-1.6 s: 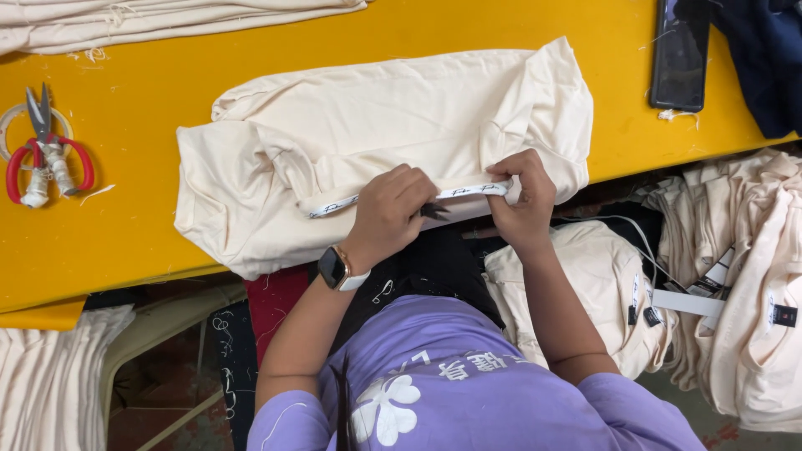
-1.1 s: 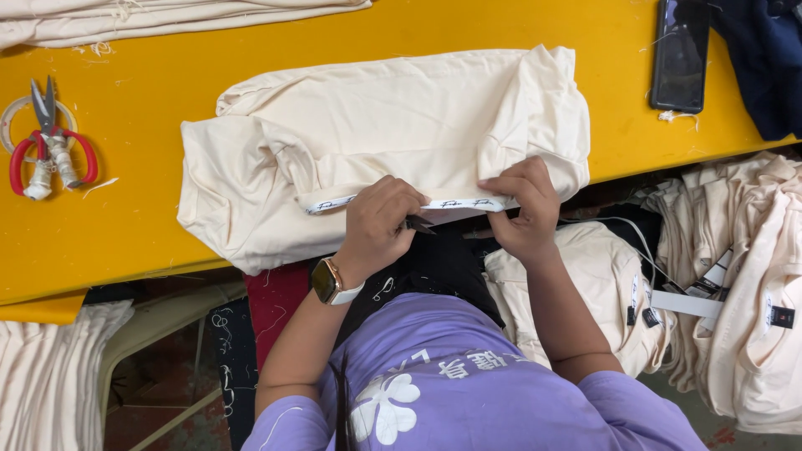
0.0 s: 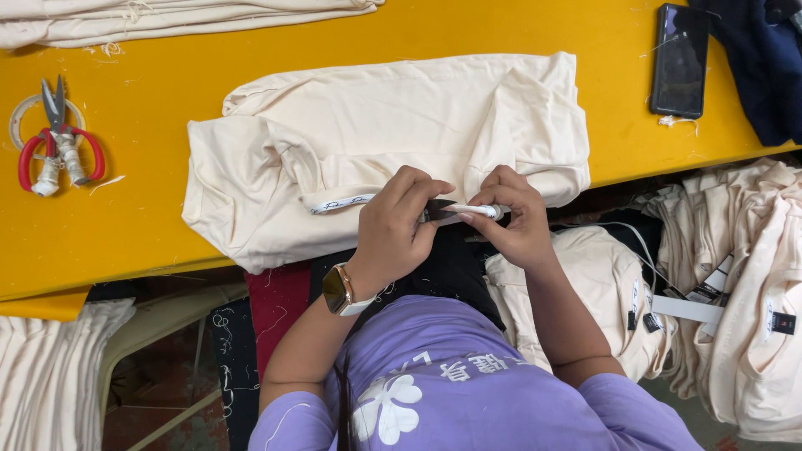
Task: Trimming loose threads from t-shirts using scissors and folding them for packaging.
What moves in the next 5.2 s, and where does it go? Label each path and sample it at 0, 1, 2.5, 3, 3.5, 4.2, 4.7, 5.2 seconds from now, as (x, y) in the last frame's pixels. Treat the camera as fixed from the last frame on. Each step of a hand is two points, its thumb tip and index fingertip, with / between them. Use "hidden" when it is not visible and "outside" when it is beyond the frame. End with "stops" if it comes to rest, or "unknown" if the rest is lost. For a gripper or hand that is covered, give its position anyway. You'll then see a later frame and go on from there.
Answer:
cream t-shirt: (386, 150) (384, 152) (383, 161) (396, 165) (394, 165) (392, 160) (394, 162) (403, 157)
small black thread snips: (436, 209) (422, 197) (449, 268) (371, 117) (331, 115) (146, 217) stops
left hand: (427, 210)/(447, 191) (430, 206)/(422, 192) (443, 256)/(460, 246) (393, 109)/(381, 116) (345, 101)/(330, 103) (365, 196)/(336, 188) (355, 179)/(347, 189) (371, 197)/(364, 191)
right hand: (460, 214)/(467, 209) (449, 184)/(445, 185) (462, 159)/(476, 152) (493, 173)/(468, 161) (457, 198)/(465, 181) (451, 195)/(467, 172) (383, 199)/(359, 193) (386, 181)/(375, 177)

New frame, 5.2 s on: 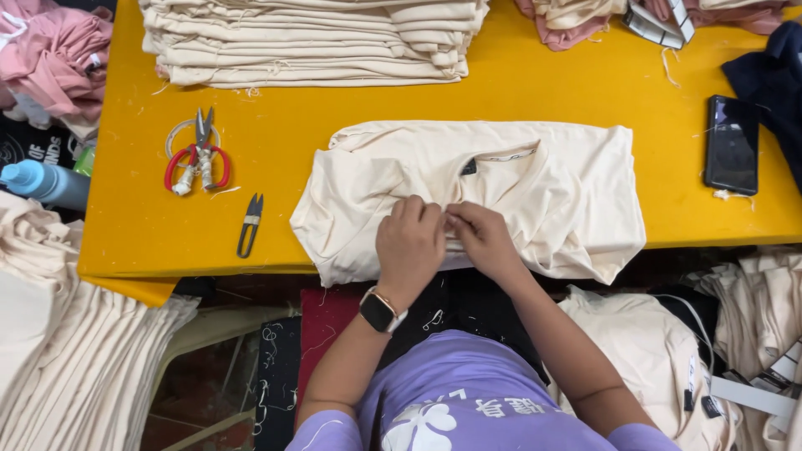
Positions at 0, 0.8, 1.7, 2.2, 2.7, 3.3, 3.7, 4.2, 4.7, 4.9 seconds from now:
cream t-shirt: (470, 198) (480, 201) (469, 202) (472, 202) (470, 186) (462, 186) (459, 189) (455, 188) (445, 192) (446, 192)
left hand: (440, 228)/(435, 222) (353, 226)/(357, 230) (372, 246)/(367, 226) (278, 98)/(288, 74) (531, 119)/(531, 105) (458, 97)/(480, 122) (455, 201)/(453, 159) (461, 230)/(466, 208) (436, 226)/(443, 211) (418, 218)/(424, 188)
right hand: (450, 218)/(440, 214) (428, 227)/(411, 223) (502, 228)/(496, 202) (696, 276)/(679, 266) (632, 133)/(647, 139) (610, 198)/(570, 171) (537, 190)/(514, 163) (488, 247)/(506, 232) (580, 246)/(559, 232) (594, 235)/(584, 226)

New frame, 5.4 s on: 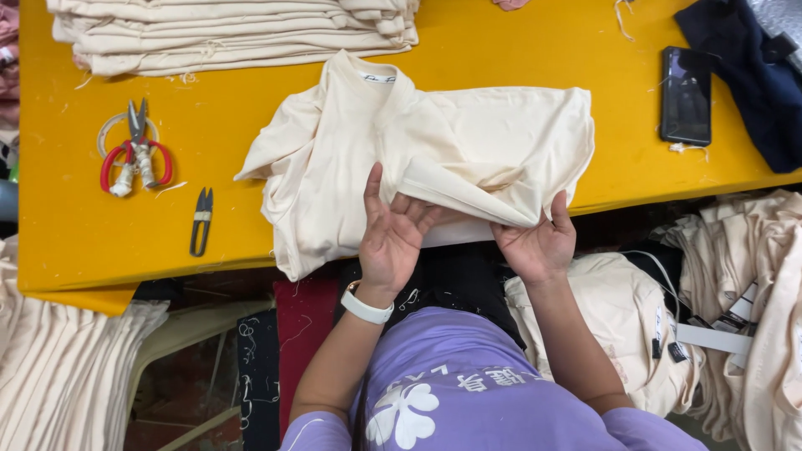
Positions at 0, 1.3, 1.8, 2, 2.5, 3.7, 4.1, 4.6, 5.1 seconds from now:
cream t-shirt: (407, 163) (425, 162) (413, 164) (403, 172) (404, 161) (402, 165) (405, 161) stops
red-handled scissors: (137, 149) (137, 149) (137, 147) (133, 152) (181, 163) (415, 201) (423, 221) (435, 221) (432, 225)
left hand: (382, 207)/(376, 167) (315, 198)/(318, 180) (159, 163)/(119, 174) (148, 159)/(108, 176) (214, 184)/(204, 173) (443, 217)/(427, 205) (424, 251)/(419, 227) (432, 250)/(431, 232) (430, 252)/(427, 232)
right hand: (565, 196)/(535, 181) (580, 194)/(593, 130) (447, 203)/(479, 132) (532, 160)/(566, 124) (647, 98)/(691, 96) (452, 189)/(472, 139) (469, 187)/(492, 137) (472, 195)/(495, 148) (474, 192)/(492, 151)

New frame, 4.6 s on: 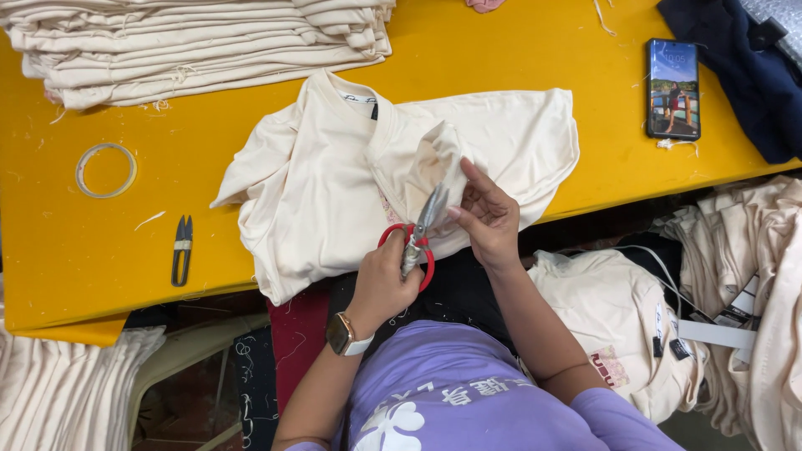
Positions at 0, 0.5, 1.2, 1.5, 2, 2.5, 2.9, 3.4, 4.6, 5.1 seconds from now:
red-handled scissors: (415, 238) (413, 241) (420, 223) (420, 223) (419, 249) (423, 246) (423, 247) (424, 244) (392, 240) (367, 231)
left hand: (413, 267)/(412, 249) (412, 270)/(407, 249) (441, 241)/(420, 221) (447, 242)/(430, 222) (416, 276)/(414, 257) (421, 272)/(420, 251) (418, 274)/(418, 257) (420, 270)/(420, 255) (433, 227)/(417, 218) (422, 223)/(402, 216)
right hand: (450, 210)/(470, 161) (451, 206)/(467, 164) (468, 200)/(478, 158) (461, 204)/(484, 151) (457, 210)/(487, 157) (454, 213)/(485, 159) (457, 210)/(484, 160) (452, 216)/(476, 165) (437, 227)/(454, 184) (439, 222)/(455, 187)

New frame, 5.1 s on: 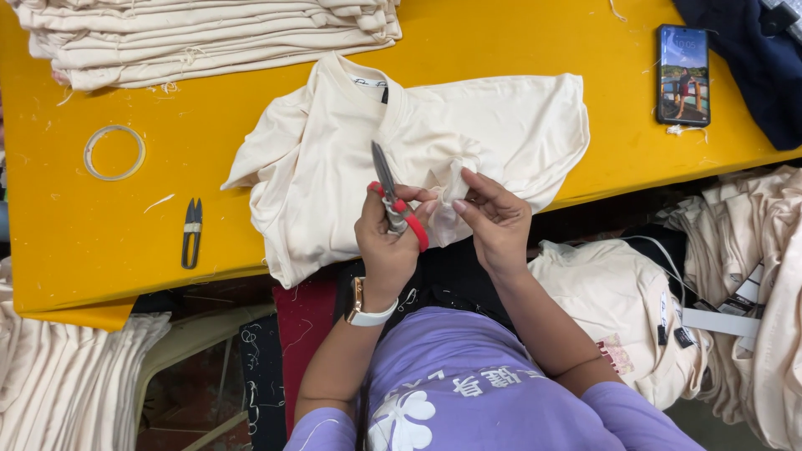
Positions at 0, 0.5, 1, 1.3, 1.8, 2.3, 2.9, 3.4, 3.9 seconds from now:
red-handled scissors: (392, 203) (384, 200) (390, 212) (416, 219) (386, 215) (397, 230) (418, 214) (405, 221) (404, 226)
left hand: (440, 202)/(420, 195) (436, 202)/(414, 190) (431, 211)/(413, 206) (435, 211)/(417, 214) (429, 210)/(406, 203) (432, 242)/(417, 228) (441, 217)/(429, 208) (412, 237)/(397, 223) (378, 243)/(389, 221)
right hand: (453, 205)/(470, 169) (446, 200)/(466, 161) (442, 206)/(463, 165) (438, 211)/(457, 172) (433, 209)/(457, 165) (437, 209)/(460, 161) (447, 205)/(466, 160) (464, 198)/(477, 165) (473, 201)/(478, 172)

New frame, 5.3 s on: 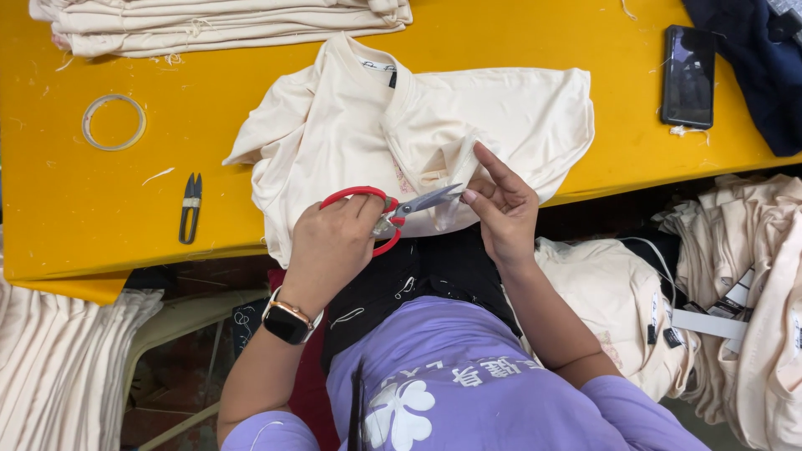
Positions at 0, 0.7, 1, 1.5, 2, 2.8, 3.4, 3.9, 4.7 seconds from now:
red-handled scissors: (391, 212) (388, 174) (409, 185) (404, 201) (427, 191) (435, 195) (390, 182) (429, 197) (387, 204)
left hand: (364, 224)/(380, 208) (432, 181)/(414, 174) (447, 199)/(424, 186) (439, 216)/(423, 200) (447, 198)/(436, 191) (436, 210)/(427, 198) (433, 195)/(417, 184) (437, 201)/(428, 198) (386, 222)/(378, 202)
right hand: (465, 196)/(481, 151) (457, 200)/(482, 152) (452, 201)/(481, 151) (454, 197)/(475, 152) (447, 204)/(464, 162) (445, 207)/(460, 165) (440, 206)/(459, 159) (443, 205)/(454, 171) (443, 202)/(459, 158)

